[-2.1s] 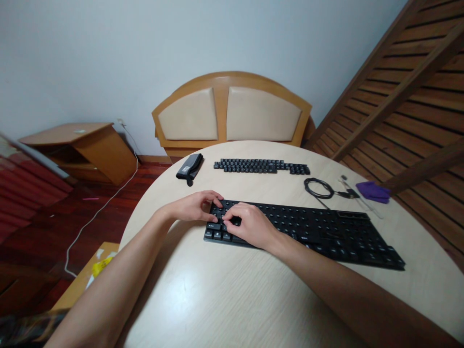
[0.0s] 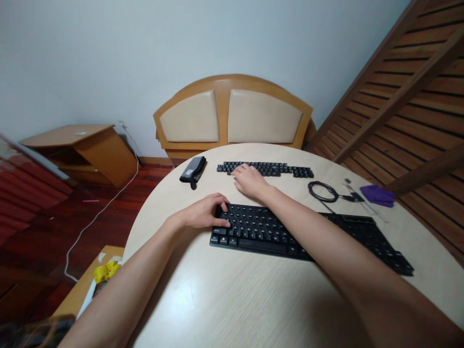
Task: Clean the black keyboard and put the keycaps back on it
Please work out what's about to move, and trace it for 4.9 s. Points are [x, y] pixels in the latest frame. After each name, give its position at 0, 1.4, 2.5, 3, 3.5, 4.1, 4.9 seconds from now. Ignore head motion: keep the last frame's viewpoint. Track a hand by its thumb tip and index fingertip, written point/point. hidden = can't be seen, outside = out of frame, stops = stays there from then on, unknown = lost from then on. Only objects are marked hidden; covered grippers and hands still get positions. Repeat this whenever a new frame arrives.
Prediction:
black keycap: [233, 174] [244, 214] [235, 222] stops
left hand: [230, 225]/[225, 214] [243, 219]/[242, 215] [231, 226]/[237, 223] [233, 228]/[236, 225] [233, 228]/[238, 227] [235, 227]/[238, 228] [237, 229]/[236, 229]
right hand: [235, 181]/[232, 176] [245, 218]/[245, 204] [248, 214]/[245, 210] [247, 216]/[245, 213] [248, 216]/[244, 219] stops

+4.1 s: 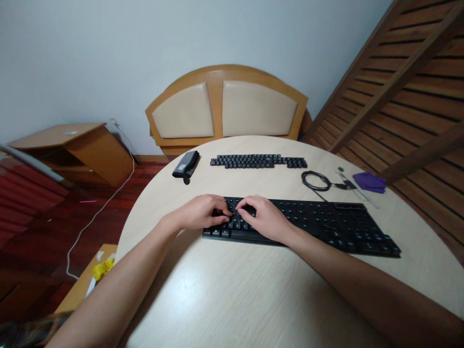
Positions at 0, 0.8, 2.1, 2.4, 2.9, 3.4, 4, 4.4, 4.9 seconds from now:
black keycap: hidden hidden hidden hidden hidden [225, 168] [224, 191] [235, 206] [235, 218]
left hand: [227, 220]/[231, 220] [230, 221]/[229, 221] [228, 219]/[226, 222] [229, 219]/[227, 223] [221, 178]/[221, 173] [225, 171]/[227, 167] [225, 191]/[228, 189] [235, 208]/[239, 206] [237, 221]/[237, 220]
right hand: [240, 210]/[237, 212] [239, 211]/[236, 213] [261, 242]/[254, 203] stops

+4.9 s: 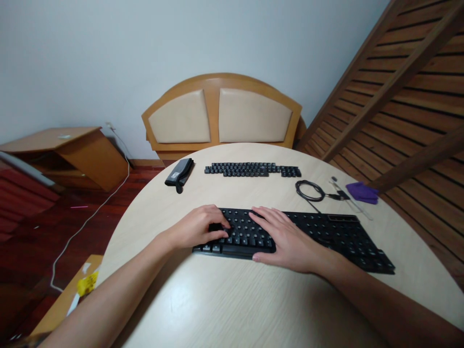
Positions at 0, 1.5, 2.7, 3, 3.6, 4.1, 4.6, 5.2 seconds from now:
left hand: [230, 234]/[230, 232] [225, 234]/[226, 233] [221, 239]/[230, 231] [222, 242]/[230, 232] [217, 235]/[230, 232] [223, 246]/[229, 228] [229, 263]/[238, 211] [223, 263]/[230, 208]
right hand: [255, 258]/[248, 215] [256, 257]/[243, 228] [244, 256]/[230, 234] [243, 257]/[230, 235] [242, 258]/[230, 236] [242, 258]/[232, 234] [254, 260]/[249, 219] [245, 223]/[244, 214]

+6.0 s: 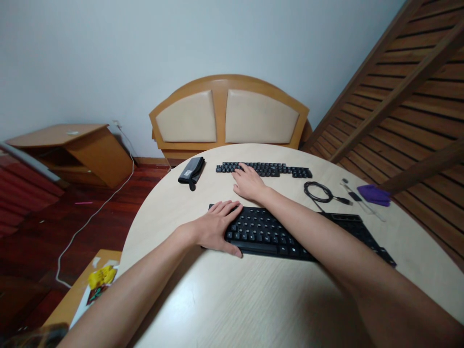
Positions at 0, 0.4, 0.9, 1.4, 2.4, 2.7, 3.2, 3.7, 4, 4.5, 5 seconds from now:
black keycap: hidden [233, 174] [241, 194] [246, 209] [240, 224] [241, 226] stops
right hand: [235, 184]/[233, 176] [235, 184]/[232, 176] [244, 196]/[239, 195] [249, 210]/[246, 205] [249, 214]/[243, 210] [247, 220]/[243, 221] [244, 227]/[242, 228] [243, 228]/[242, 229] [243, 229]/[241, 230] [242, 230]/[241, 230] [242, 225]/[237, 210]

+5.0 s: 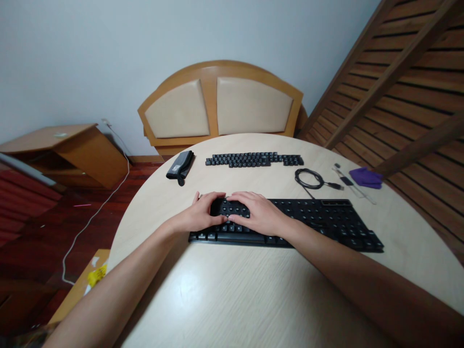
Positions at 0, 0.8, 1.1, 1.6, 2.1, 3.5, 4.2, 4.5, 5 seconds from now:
black keycap: hidden hidden hidden hidden [229, 165] [237, 211] [234, 219] stops
left hand: [226, 219]/[227, 196] [226, 221]/[225, 196] [227, 218]/[226, 195] [228, 219]/[227, 195] [228, 218]/[227, 195] [239, 237]/[234, 201] stops
right hand: [230, 217]/[226, 202] [231, 215]/[227, 201] [233, 209]/[227, 201] [236, 185]/[232, 173] [229, 178]/[226, 169] [239, 212]/[235, 210] [236, 223]/[229, 217] [237, 224]/[234, 221] [239, 224]/[236, 224]

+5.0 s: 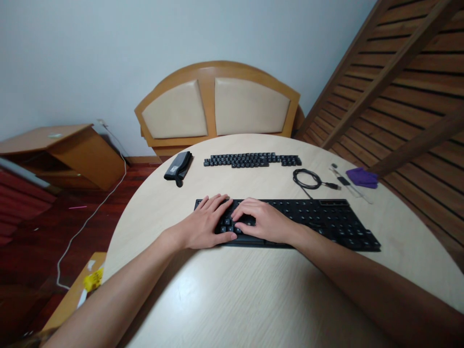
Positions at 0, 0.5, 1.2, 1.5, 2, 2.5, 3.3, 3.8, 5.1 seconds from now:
black keycap: hidden hidden hidden hidden hidden hidden hidden [232, 167] [247, 213]
right hand: [237, 225]/[235, 225] [239, 223]/[233, 221] [238, 224]/[235, 227] [238, 213]/[234, 213] [233, 218]/[234, 202] [233, 219]/[234, 202] [239, 199]/[237, 194] [232, 182]/[229, 170] [250, 218]/[252, 201]

